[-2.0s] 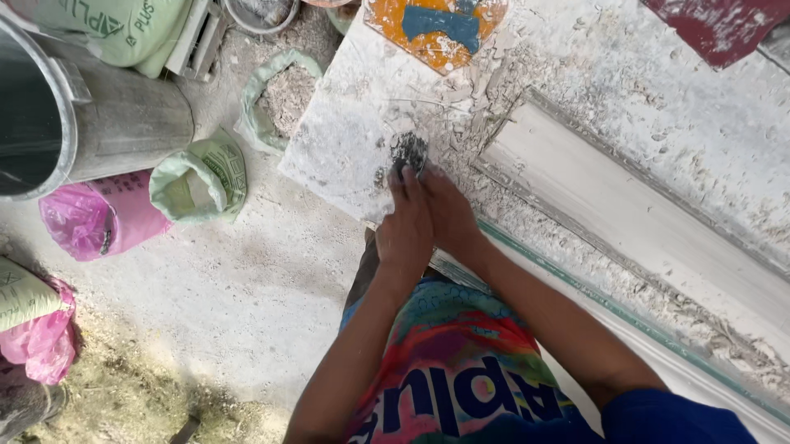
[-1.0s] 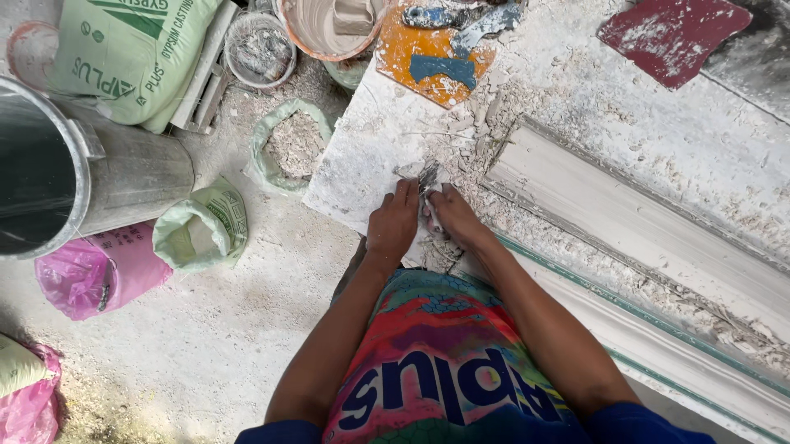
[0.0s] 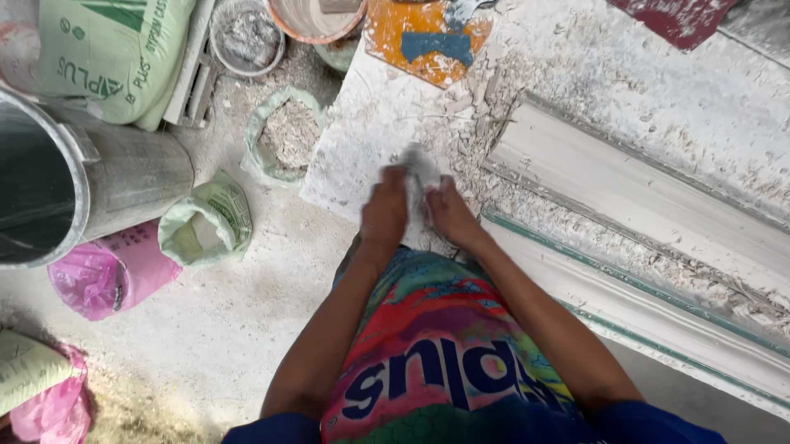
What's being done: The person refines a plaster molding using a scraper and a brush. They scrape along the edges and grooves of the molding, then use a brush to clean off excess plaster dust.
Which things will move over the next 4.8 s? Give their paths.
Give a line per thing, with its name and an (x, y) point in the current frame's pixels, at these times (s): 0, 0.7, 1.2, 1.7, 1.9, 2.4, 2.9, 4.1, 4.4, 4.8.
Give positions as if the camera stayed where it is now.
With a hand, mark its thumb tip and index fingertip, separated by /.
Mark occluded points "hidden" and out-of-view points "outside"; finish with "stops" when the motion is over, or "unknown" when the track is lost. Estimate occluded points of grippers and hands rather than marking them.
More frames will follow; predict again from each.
putty knife with purple-black handle: (409, 163) (422, 178) (426, 154) (433, 194) (438, 191) (452, 195) (406, 161) (405, 155) (428, 177) (420, 164)
curved pink plastic scraper: (426, 185) (432, 186) (437, 190) (433, 169) (432, 164) (435, 164) (447, 170) (426, 186) (443, 182) (441, 182)
left hand: (404, 205)/(406, 181) (409, 205)/(415, 178) (408, 185)/(418, 157) (423, 213)/(428, 189) (425, 209)/(431, 184) (431, 213)/(436, 192) (402, 192)/(405, 183) (400, 188)/(400, 170) (418, 200)/(419, 181) (409, 203)/(411, 174)
right hand: (428, 191)/(429, 189) (432, 194)/(439, 211) (436, 193)/(448, 210) (444, 173)/(436, 204) (443, 180)/(437, 207) (446, 176)/(447, 209) (428, 188)/(447, 179) (417, 192)/(436, 196) (432, 187)/(426, 186) (427, 187)/(450, 199)

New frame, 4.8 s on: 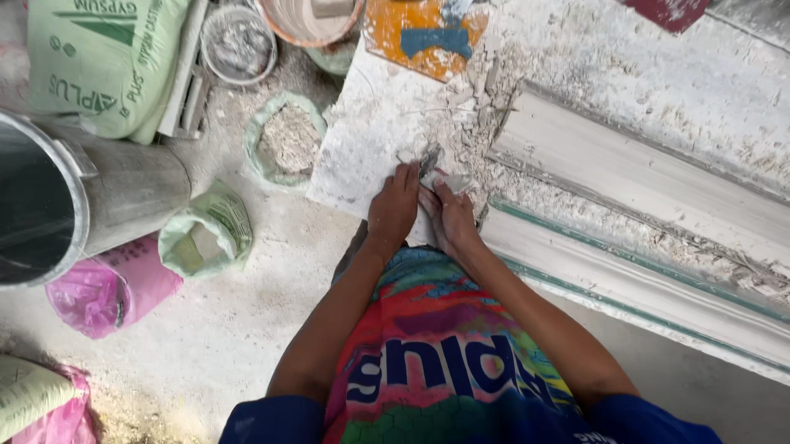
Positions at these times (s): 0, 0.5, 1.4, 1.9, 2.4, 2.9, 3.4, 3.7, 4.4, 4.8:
putty knife with purple-black handle: (426, 164) (424, 173) (405, 169) (432, 186) (394, 146) (437, 203) (414, 152) (416, 146) (425, 149) (389, 149)
curved pink plastic scraper: (447, 180) (445, 191) (437, 179) (436, 190) (430, 189) (437, 183) (429, 205) (440, 208) (415, 197) (435, 168)
left hand: (416, 203)/(418, 174) (413, 200)/(413, 171) (402, 200)/(398, 178) (415, 212)/(418, 186) (391, 178)/(388, 158) (422, 229)/(431, 202) (412, 191)/(410, 163) (410, 185)/(411, 159) (413, 181)/(416, 155) (384, 178)/(389, 155)
right hand: (435, 186)/(456, 197) (436, 189)/(444, 197) (456, 183)/(437, 189) (453, 201)/(438, 198) (469, 182)/(442, 196) (439, 178)/(441, 178) (446, 186)/(422, 194) (446, 182)/(425, 196) (432, 157)/(401, 159) (456, 149)/(441, 156)

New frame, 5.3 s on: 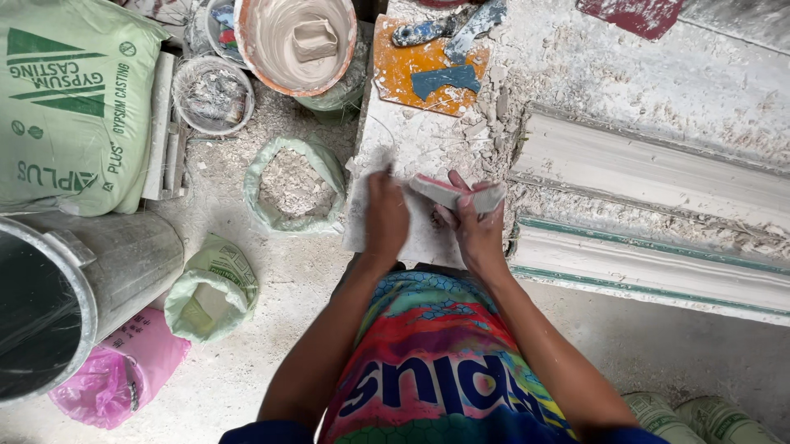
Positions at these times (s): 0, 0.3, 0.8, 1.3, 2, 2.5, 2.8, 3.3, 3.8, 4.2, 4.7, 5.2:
putty knife with purple-black handle: (386, 173) (384, 184) (445, 203) (416, 202) (435, 197) (441, 207) (415, 177) (393, 182) (357, 209) (354, 220) (362, 245) (370, 247)
curved pink plastic scraper: (454, 197) (438, 209) (440, 205) (481, 198) (461, 204) (463, 214) (455, 211) (469, 207) (482, 214) (486, 200) (488, 204) (485, 211)
left hand: (400, 196)/(396, 182) (388, 204)/(389, 188) (434, 224)/(435, 198) (422, 227)/(422, 208) (431, 227)/(429, 200) (430, 236)/(430, 207) (419, 222)/(413, 199) (395, 214)/(392, 185) (384, 253)/(367, 216) (348, 224)/(342, 202) (359, 255)/(346, 239) (370, 254)/(367, 235)
right hand: (461, 201)/(470, 198) (438, 239)/(430, 226) (445, 235)/(441, 232) (459, 210)/(464, 203) (445, 196)/(437, 205) (448, 213)/(451, 225) (442, 210)/(444, 216) (462, 213)/(459, 214) (475, 215)/(473, 207) (480, 201)/(477, 201) (486, 211)/(484, 213) (478, 217)/(479, 222)

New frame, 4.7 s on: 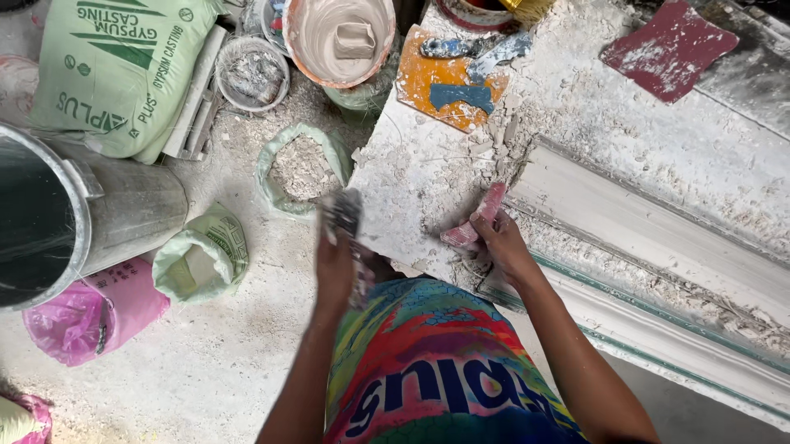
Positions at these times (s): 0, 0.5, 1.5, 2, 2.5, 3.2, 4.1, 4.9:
putty knife with purple-black handle: (349, 228) (359, 236) (424, 178) (487, 110) (473, 94) stops
curved pink plastic scraper: (479, 220) (473, 223) (456, 79) stops
green hand brush: hidden hidden hidden hidden hidden (750, 247) (413, 189) (554, 99)
left hand: (344, 235)/(337, 219) (357, 241)/(360, 225) (414, 202)/(408, 198) (460, 146)/(471, 118) (495, 143)/(490, 147) (629, 294)/(630, 243) (430, 199)/(421, 221) (533, 119)/(557, 88)
right hand: (476, 225)/(474, 228) (465, 227)/(466, 234) (568, 254)/(554, 254) (636, 287)/(632, 302) unknown

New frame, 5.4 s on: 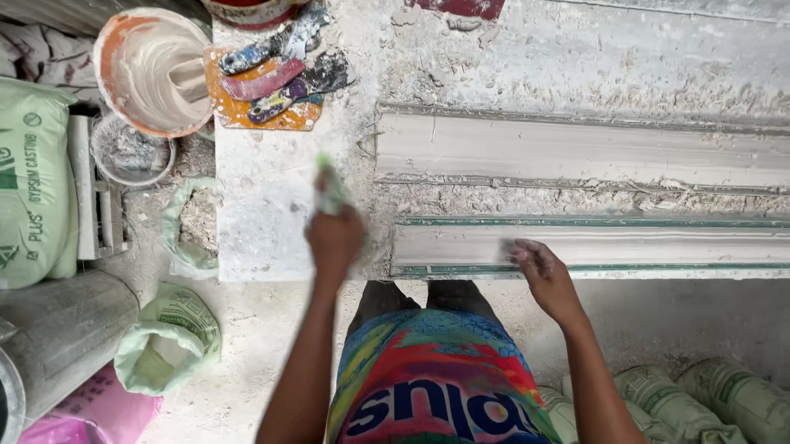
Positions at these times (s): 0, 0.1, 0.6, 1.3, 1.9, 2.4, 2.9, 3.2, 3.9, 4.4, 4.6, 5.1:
green hand brush: (331, 189) (384, 210) (525, 214) (515, 223) (329, 315) (326, 234) (286, 204) (485, 227) (323, 188) (391, 138) (576, 156) (524, 93)
left hand: (355, 215)/(345, 232) (403, 237)/(396, 235) (550, 229)/(508, 214) (535, 251)/(517, 256) (351, 318)/(343, 324) (327, 246)/(297, 226) (307, 212)/(285, 209) (467, 226)/(455, 212) (338, 172)/(327, 182) (406, 144)/(400, 152) (562, 153)/(555, 170) (519, 91)/(505, 103)
right hand: (520, 260)/(518, 250) (517, 254)/(515, 245) (611, 232)/(605, 217) (644, 261)/(641, 240) (648, 269)/(660, 244) (607, 270)/(609, 243) (608, 275)/(608, 254) (610, 263)/(612, 245) (662, 221)/(655, 203) (636, 171)/(634, 153) (628, 138)/(634, 132) (641, 133)/(647, 126)

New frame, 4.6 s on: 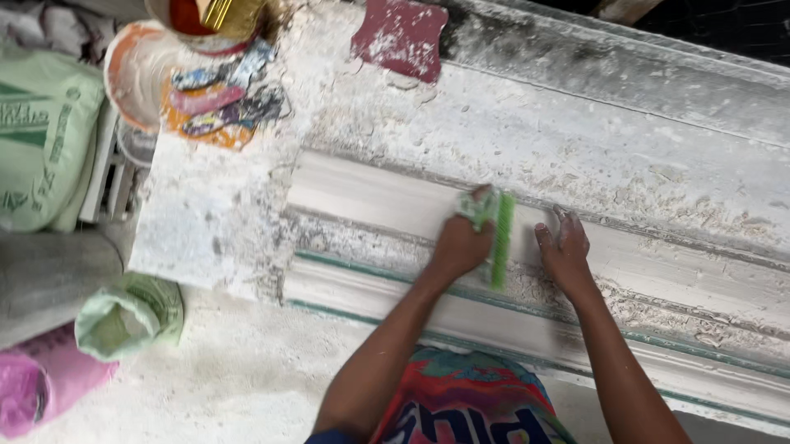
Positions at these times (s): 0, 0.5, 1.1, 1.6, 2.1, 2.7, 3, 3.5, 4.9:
green hand brush: (492, 228) (442, 155) (473, 133) (546, 123) (598, 128) (481, 147) (611, 244) (504, 212) (318, 266)
left hand: (477, 222)/(471, 238) (432, 152)/(426, 162) (468, 139)/(461, 115) (540, 145)/(533, 152) (588, 151)/(567, 145) (489, 175)/(483, 187) (604, 246)/(591, 241) (494, 210)/(474, 209) (323, 276)/(307, 272)
right hand: (537, 223)/(561, 218) (565, 220)/(583, 215) (609, 240)/(633, 230) (618, 241)/(646, 235) (680, 260)/(698, 236) (705, 271)/(725, 243) (718, 265)/(728, 243) (615, 285)/(648, 269) (662, 342)/(666, 323)

